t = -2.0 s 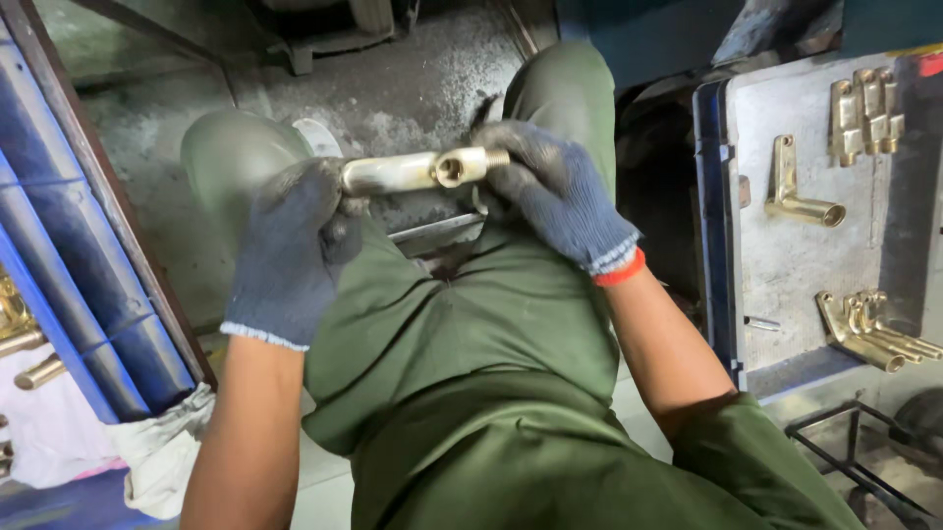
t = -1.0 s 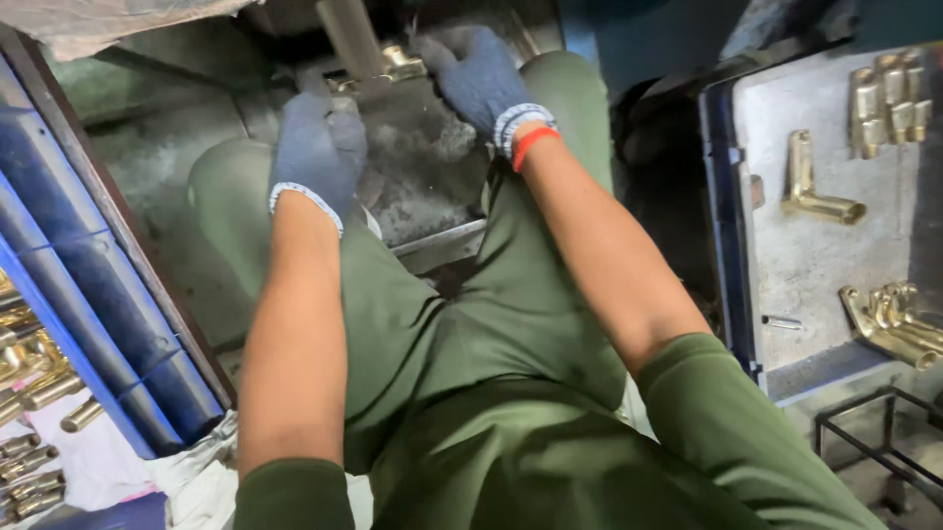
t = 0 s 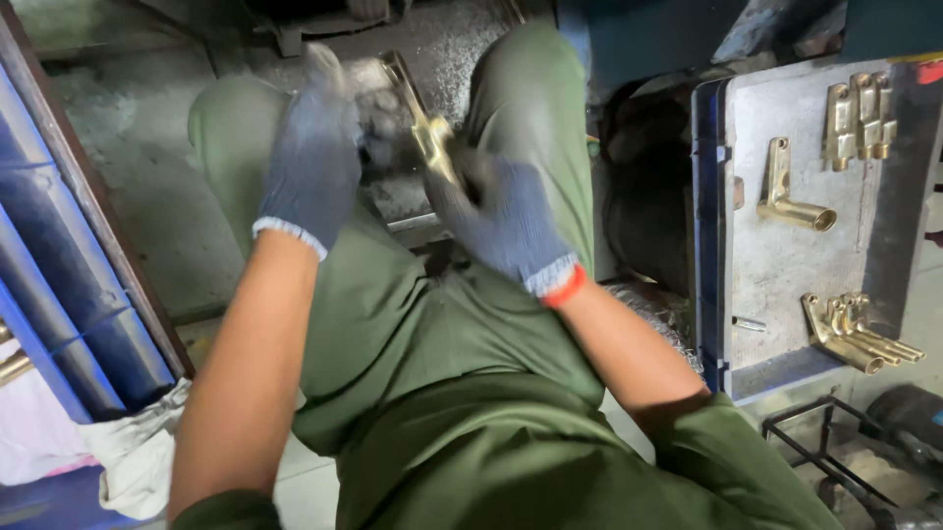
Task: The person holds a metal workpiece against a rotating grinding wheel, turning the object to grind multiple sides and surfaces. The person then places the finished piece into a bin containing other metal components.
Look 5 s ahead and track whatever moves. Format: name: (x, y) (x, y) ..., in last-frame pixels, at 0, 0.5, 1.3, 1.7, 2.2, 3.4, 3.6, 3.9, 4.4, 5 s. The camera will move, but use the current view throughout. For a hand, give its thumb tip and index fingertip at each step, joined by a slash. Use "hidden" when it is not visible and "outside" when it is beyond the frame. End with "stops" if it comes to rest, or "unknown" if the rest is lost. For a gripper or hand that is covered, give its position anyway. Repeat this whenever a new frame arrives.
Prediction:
brass faucet body: (423, 125) (374, 44) (71, 363) outside outside outside outside outside hidden hidden
left hand: (323, 65)/(348, 76) outside/(348, 2) unknown
right hand: (428, 171)/(441, 180) (384, 29)/(394, 74) (131, 365)/(179, 339) outside outside outside outside outside (451, 172)/(451, 152) (727, 322)/(717, 326)

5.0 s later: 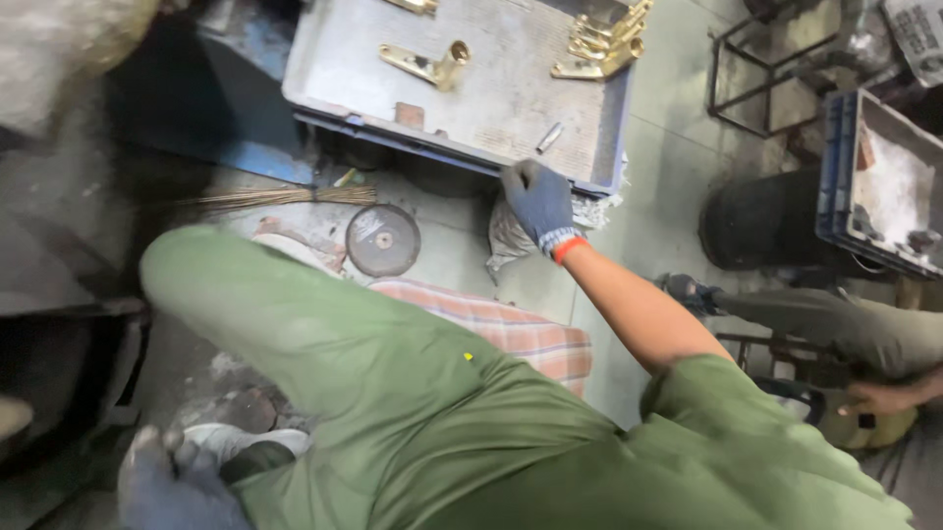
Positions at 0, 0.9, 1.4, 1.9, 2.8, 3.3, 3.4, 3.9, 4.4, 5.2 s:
brass faucet body: (414, 4) (414, 4) (414, 4) (414, 4) (414, 4) (414, 4) (414, 4) (414, 4) (414, 4) (427, 55)
brown polishing compound block: (410, 115) (402, 104) (402, 69) (92, 433) (56, 418) (8, 290) (67, 168) (481, 112) (446, 121) (446, 121)
left hand: (147, 437)/(160, 434) (173, 393)/(196, 384) (161, 404)/(187, 392) (179, 404)/(192, 390) (233, 348)/(251, 340) (201, 388)/(208, 372) (196, 387)/(213, 381) (207, 404)/(228, 398) (225, 424)/(243, 421) (208, 374)/(209, 357)
right hand: (506, 167)/(512, 172) (390, 112)/(412, 110) (400, 84)/(414, 56) (121, 468)/(91, 427) (95, 436)/(94, 392) (33, 299)/(47, 291) (103, 186)/(110, 165) (478, 120)/(491, 105) (451, 11)/outside (472, 62)/(467, 41)

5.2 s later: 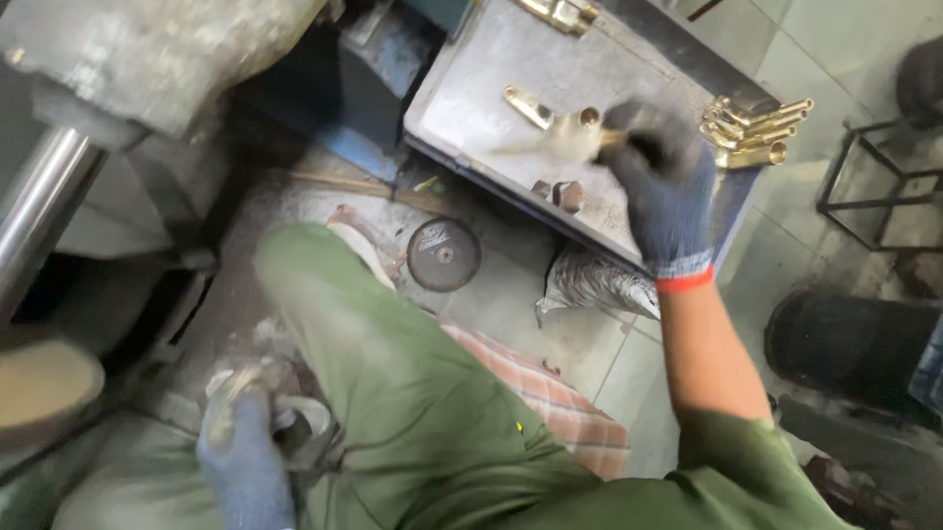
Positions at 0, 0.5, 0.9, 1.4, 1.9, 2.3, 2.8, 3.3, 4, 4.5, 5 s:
brass faucet body: (567, 141) (314, 417) (148, 339) (147, 347) (161, 358) (130, 414) (128, 375) (144, 377) (198, 427) (116, 339) (140, 325)
left hand: (257, 390)/(262, 368) (336, 449)/(291, 405) (191, 374)/(200, 360) (182, 373)/(209, 363) (202, 396)/(210, 382) (70, 451)/(33, 436) (34, 341)/(17, 333) (94, 390)/(109, 361) (245, 448)/(193, 419) (169, 365)/(176, 348) (139, 337)/(175, 345)
right hand: (611, 156)/(614, 135) (353, 367)/(324, 342) (128, 306)/(110, 290) (121, 306)/(144, 314) (137, 302)/(125, 294) (209, 387)/(190, 378) (174, 377)/(187, 382) (199, 384)/(221, 379) (233, 375)/(202, 361) (90, 307)/(69, 291) (97, 293)/(118, 294)

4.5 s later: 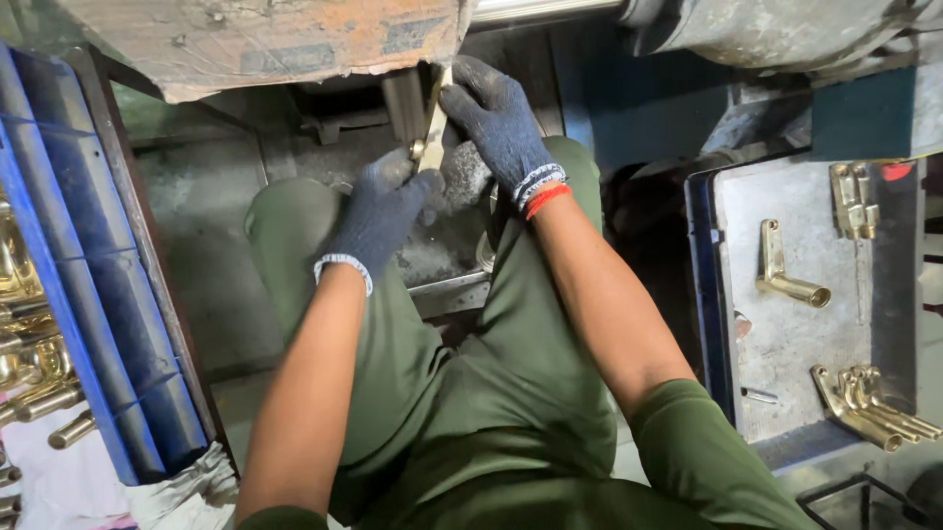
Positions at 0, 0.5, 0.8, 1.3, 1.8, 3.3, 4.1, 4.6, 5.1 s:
brass faucet body: (433, 130) (432, 132) (460, 191) (397, 155) (403, 162) (418, 151) (497, 324) (446, 164) (430, 149)
left hand: (435, 179)/(442, 171) (438, 142)/(443, 169) (427, 224)/(427, 230) (371, 116)/(364, 104) (374, 101)/(375, 114) (380, 152)/(399, 165) (433, 349)/(430, 309) (396, 170)/(409, 163) (382, 155)/(404, 167)
right hand: (441, 94)/(432, 69) (416, 80)/(414, 92) (495, 168)/(484, 135) (418, 191)/(413, 190) (407, 175)/(404, 193) (459, 144)/(467, 135) (530, 327)/(550, 277) (478, 151)/(483, 131) (464, 138)/(471, 126)

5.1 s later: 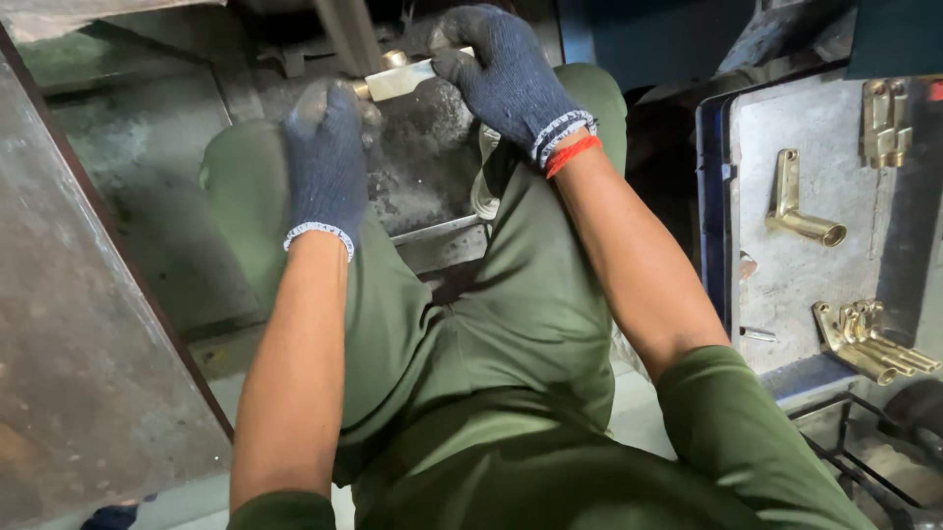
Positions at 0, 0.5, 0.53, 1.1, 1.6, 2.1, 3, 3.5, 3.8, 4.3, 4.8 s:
brass faucet body: (401, 78) (425, 131) (435, 152) (456, 179) (409, 74) (410, 55) (407, 120) (443, 225) (393, 101) (386, 69) (402, 115)
left hand: (342, 88)/(371, 102) (351, 145)/(368, 119) (357, 170)/(374, 140) (379, 203)/(402, 173) (344, 88)/(366, 98) (361, 52)/(374, 55) (342, 112)/(349, 98) (365, 205)/(384, 176) (347, 61)/(387, 72) (382, 49)/(404, 65) (361, 63)/(393, 100)
right hand: (441, 62)/(449, 46) (466, 133)/(469, 85) (476, 159)/(478, 110) (505, 189)/(500, 150) (452, 55)/(451, 31) (462, 49)/(454, 35) (443, 140)/(428, 97) (495, 263)/(494, 215) (394, 148)/(415, 144) (360, 57)/(395, 72) (401, 150)/(422, 145)

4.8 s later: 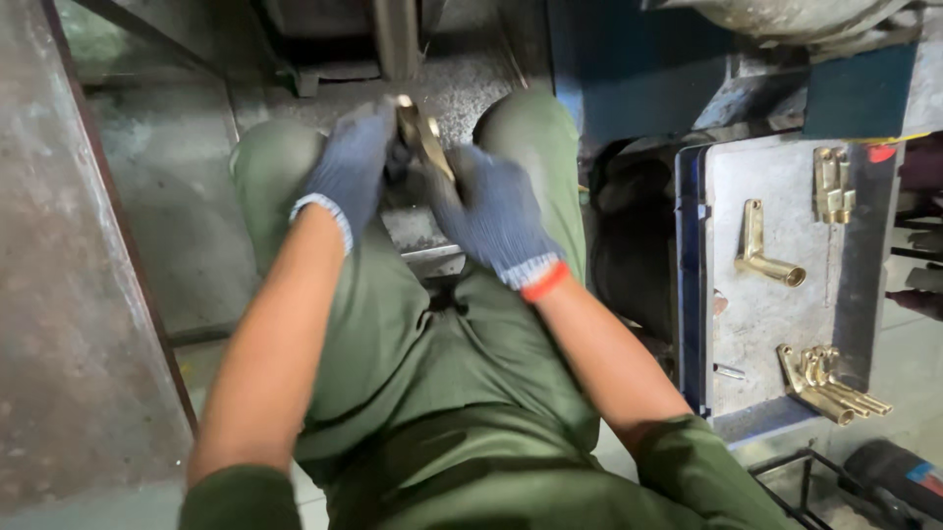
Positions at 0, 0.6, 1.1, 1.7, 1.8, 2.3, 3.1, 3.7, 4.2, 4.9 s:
brass faucet body: (423, 138) (417, 129) (424, 256) (393, 110) (395, 107) (395, 107) (421, 292) (392, 113) (395, 111) (370, 250)
left hand: (391, 90)/(413, 127) (376, 117)/(406, 130) (430, 320)/(420, 317) (408, 127)/(387, 131) (409, 115)/(389, 126) (413, 122)/(394, 135) (378, 361)/(368, 326) (416, 117)/(380, 130) (422, 110)/(392, 133) (326, 280)/(314, 238)
right hand: (422, 167)/(440, 166) (449, 138)/(456, 167) (492, 231)/(473, 212) (407, 93)/(390, 90) (410, 86)/(393, 91) (391, 109)/(373, 100) (483, 240)/(456, 223) (410, 73)/(404, 83) (395, 88)/(369, 94) (451, 220)/(427, 215)

